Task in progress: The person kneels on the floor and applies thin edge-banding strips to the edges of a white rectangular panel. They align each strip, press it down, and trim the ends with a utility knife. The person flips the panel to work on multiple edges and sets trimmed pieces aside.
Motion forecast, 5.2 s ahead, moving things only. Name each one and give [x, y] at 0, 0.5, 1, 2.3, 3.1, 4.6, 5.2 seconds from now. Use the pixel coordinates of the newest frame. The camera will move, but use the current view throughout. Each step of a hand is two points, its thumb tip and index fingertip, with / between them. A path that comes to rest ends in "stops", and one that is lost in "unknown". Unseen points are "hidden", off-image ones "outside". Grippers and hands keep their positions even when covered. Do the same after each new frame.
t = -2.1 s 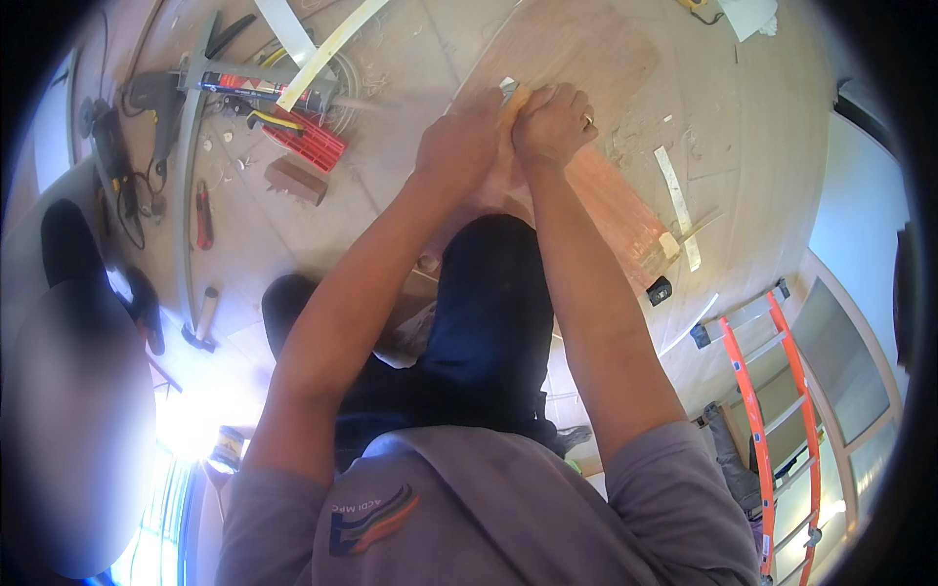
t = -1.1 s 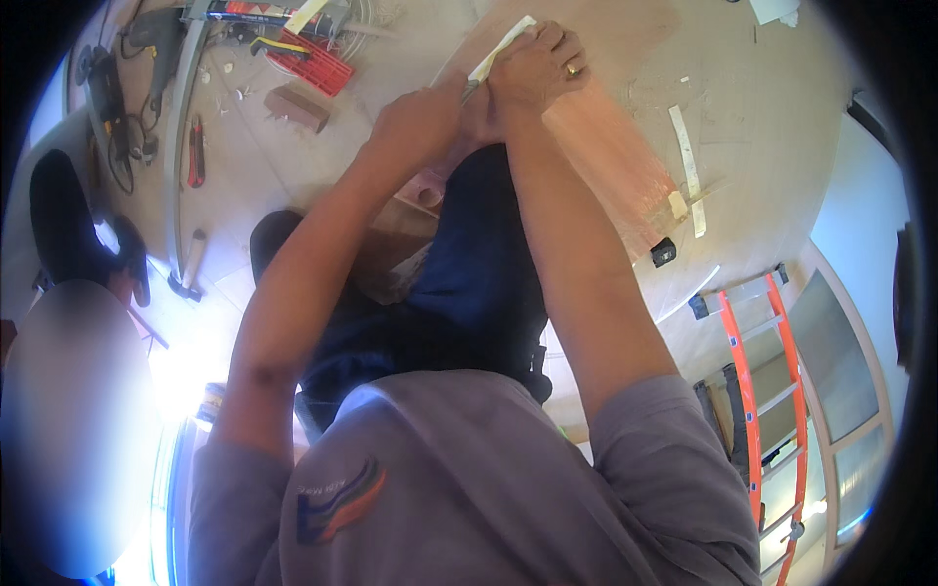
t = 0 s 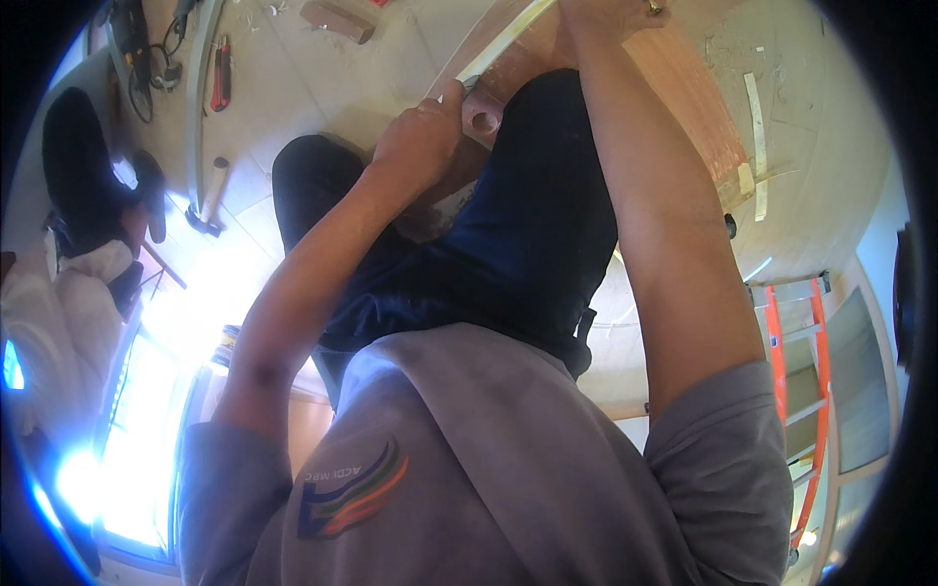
silver utility knife: [467, 88] [436, 121] [443, 103] outside [542, 11] [460, 91] [421, 150]
left hand: [446, 121]/[445, 99] [417, 154]/[413, 140] [439, 125]/[429, 105] outside [528, 29]/[518, 19] [441, 122]/[433, 110] [403, 180]/[395, 167]

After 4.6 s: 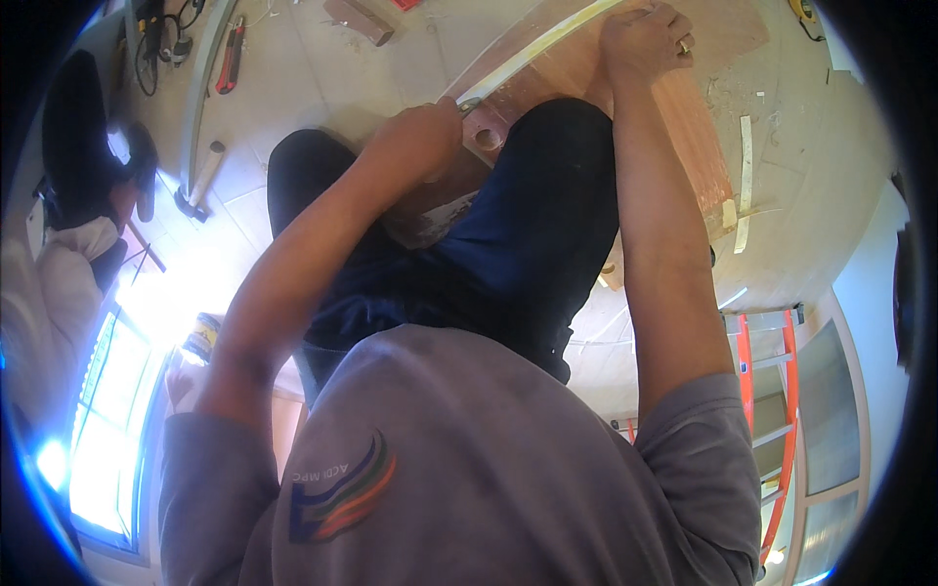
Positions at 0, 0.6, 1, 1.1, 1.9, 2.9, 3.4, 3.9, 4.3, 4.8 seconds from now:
silver utility knife: [467, 105] [421, 158] [535, 44] [584, 9] [557, 37] outside [443, 129] [417, 155] [543, 29] outside
left hand: [445, 133]/[438, 121] [400, 186]/[394, 173] [529, 63]/[510, 50] [575, 31]/[556, 19] [540, 56]/[528, 47] [599, 11]/[590, 2] [421, 158]/[415, 136] [399, 185]/[394, 167] [535, 52]/[513, 39] [597, 10]/[587, 2]

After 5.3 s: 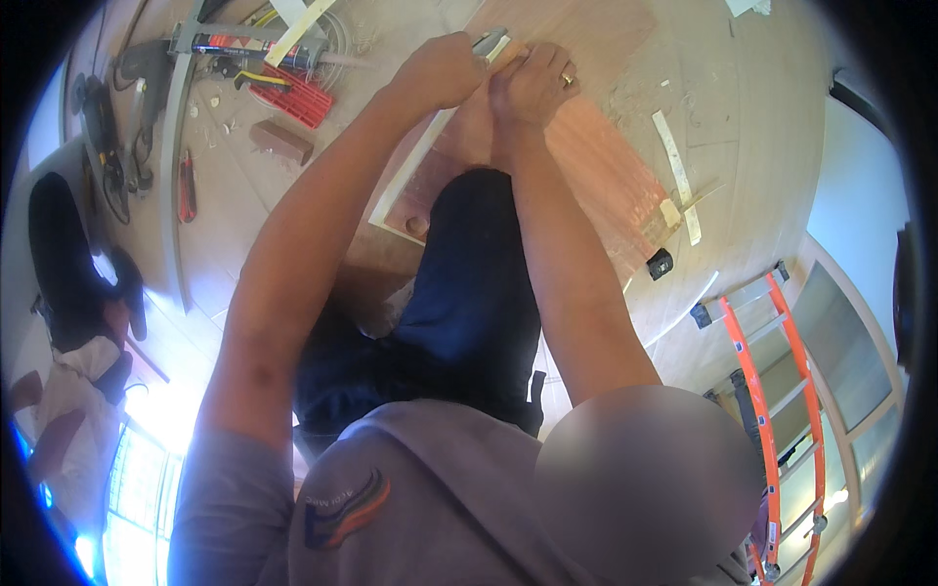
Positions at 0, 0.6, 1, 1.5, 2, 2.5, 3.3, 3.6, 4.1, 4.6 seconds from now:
silver utility knife: [487, 44] [495, 46] [501, 40] [373, 230] [379, 182] [311, 161] [361, 215] [369, 197] [383, 165] [401, 129]
reddish-brown rectangular panel: [535, 173] [535, 173] [535, 173] [535, 173] [535, 173] [535, 173] [543, 167] [556, 192] [550, 203] [557, 170]
long cream edge strip offcut: [427, 141] [427, 141] [427, 141] [427, 141] [430, 123] [328, 106] [350, 101] stops
left hand: [482, 61]/[460, 58] [482, 66]/[466, 56] [484, 66]/[475, 58] [365, 250]/[355, 239] [381, 203]/[362, 193] [325, 181]/[307, 167] [377, 233]/[375, 234] [385, 225]/[392, 231] [378, 222]/[383, 225] [413, 155]/[421, 155]
right hand: [517, 56]/[530, 51] [514, 59]/[529, 49] [513, 58]/[530, 50] [517, 55]/[533, 48] [523, 54]/[533, 39] [535, 141]/[559, 111] [597, 260]/[590, 259] [594, 289]/[579, 267] [608, 318]/[608, 275] [579, 288]/[585, 255]

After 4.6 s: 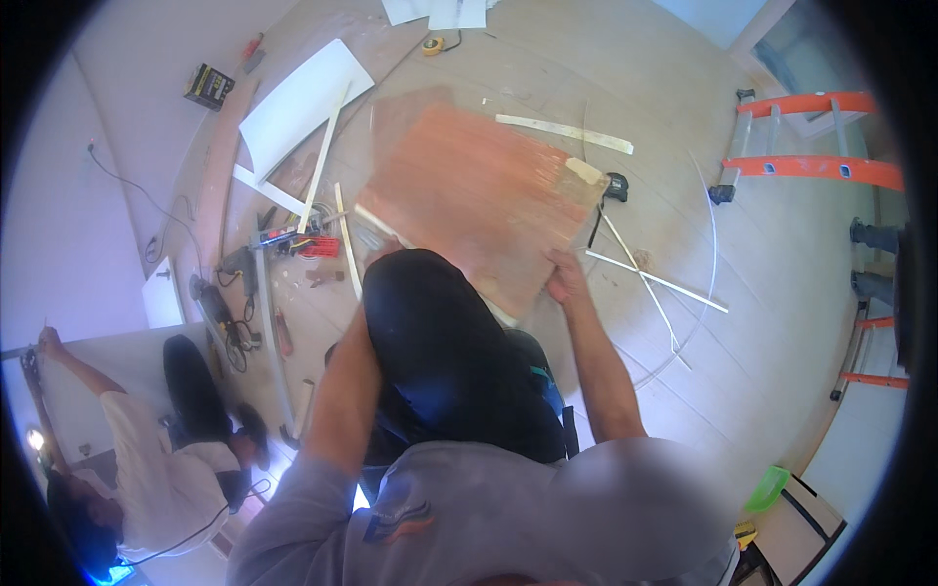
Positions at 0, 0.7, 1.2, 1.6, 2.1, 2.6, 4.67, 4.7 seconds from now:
silver utility knife: [375, 242] [359, 304] [356, 278] [399, 269] [382, 273] [361, 293] [375, 199] [375, 201]
reddish-brown rectangular panel: [479, 205] [428, 206] [428, 214] [456, 192] [459, 197] [463, 206] stops
left hand: [389, 251]/[399, 253] [379, 308]/[385, 307] [377, 288]/[374, 287] [404, 288]/[395, 284] [393, 280]/[393, 279] [372, 297]/[370, 302] [377, 213]/[373, 210] [378, 214]/[373, 212]
right hand: [543, 250]/[539, 232] [521, 260]/[526, 257] [504, 261]/[510, 254] [533, 253]/[534, 248] [547, 239]/[551, 228] [419, 143]/[424, 123] [401, 159]/[407, 137] [400, 160]/[407, 138]

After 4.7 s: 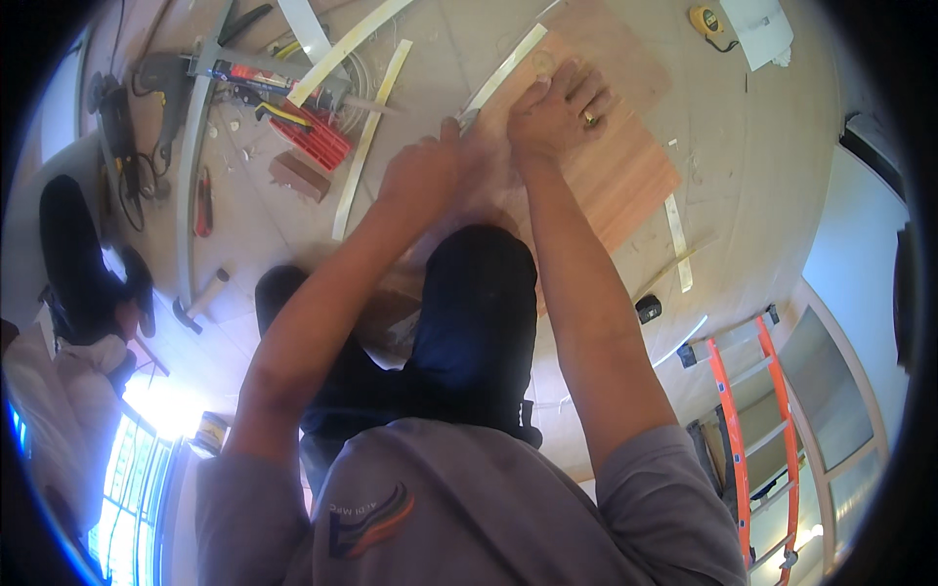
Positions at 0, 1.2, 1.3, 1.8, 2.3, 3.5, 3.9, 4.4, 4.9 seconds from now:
silver utility knife: [466, 122] [419, 187] [409, 201] [369, 262] [361, 270] [483, 95] [449, 135] [376, 252] [394, 203]
left hand: [456, 152]/[450, 133] [396, 217]/[396, 210] [397, 217]/[397, 207] [365, 282]/[363, 261] [359, 292]/[354, 275] [475, 118]/[464, 101] [439, 159]/[425, 146] [365, 279]/[359, 266] [390, 229]/[378, 211]
right hand: [541, 79]/[575, 60] [528, 82]/[559, 55] [489, 101]/[528, 76] [474, 108]/[529, 84] [499, 109]/[535, 89] [550, 79]/[582, 57] [552, 79]/[581, 59] [560, 74]/[591, 51] [559, 76]/[589, 60]

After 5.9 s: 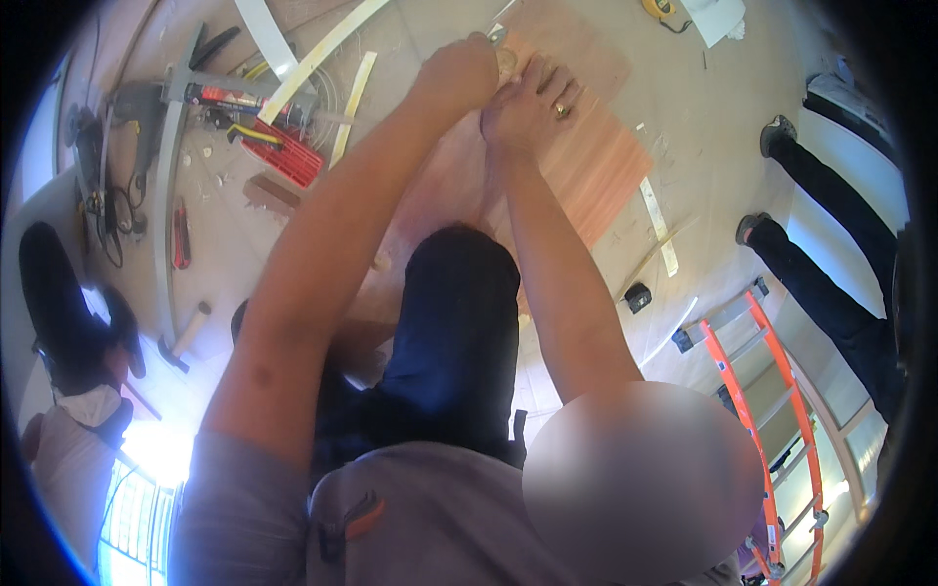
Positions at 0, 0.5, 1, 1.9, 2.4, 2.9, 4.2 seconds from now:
silver utility knife: [495, 38] [376, 227] [486, 44] [471, 69] [381, 220] [386, 213] [254, 277]
left hand: [483, 65]/[476, 56] [369, 260]/[356, 252] [485, 64]/[462, 59] [455, 94]/[445, 86] [366, 246]/[359, 238] [374, 242]/[369, 236] [264, 291]/[266, 301]
right hand: [514, 81]/[541, 57] [514, 81]/[541, 59] [515, 87]/[542, 61] [511, 85]/[539, 60] [517, 78]/[545, 58] [441, 127]/[488, 94] [416, 191]/[410, 183]

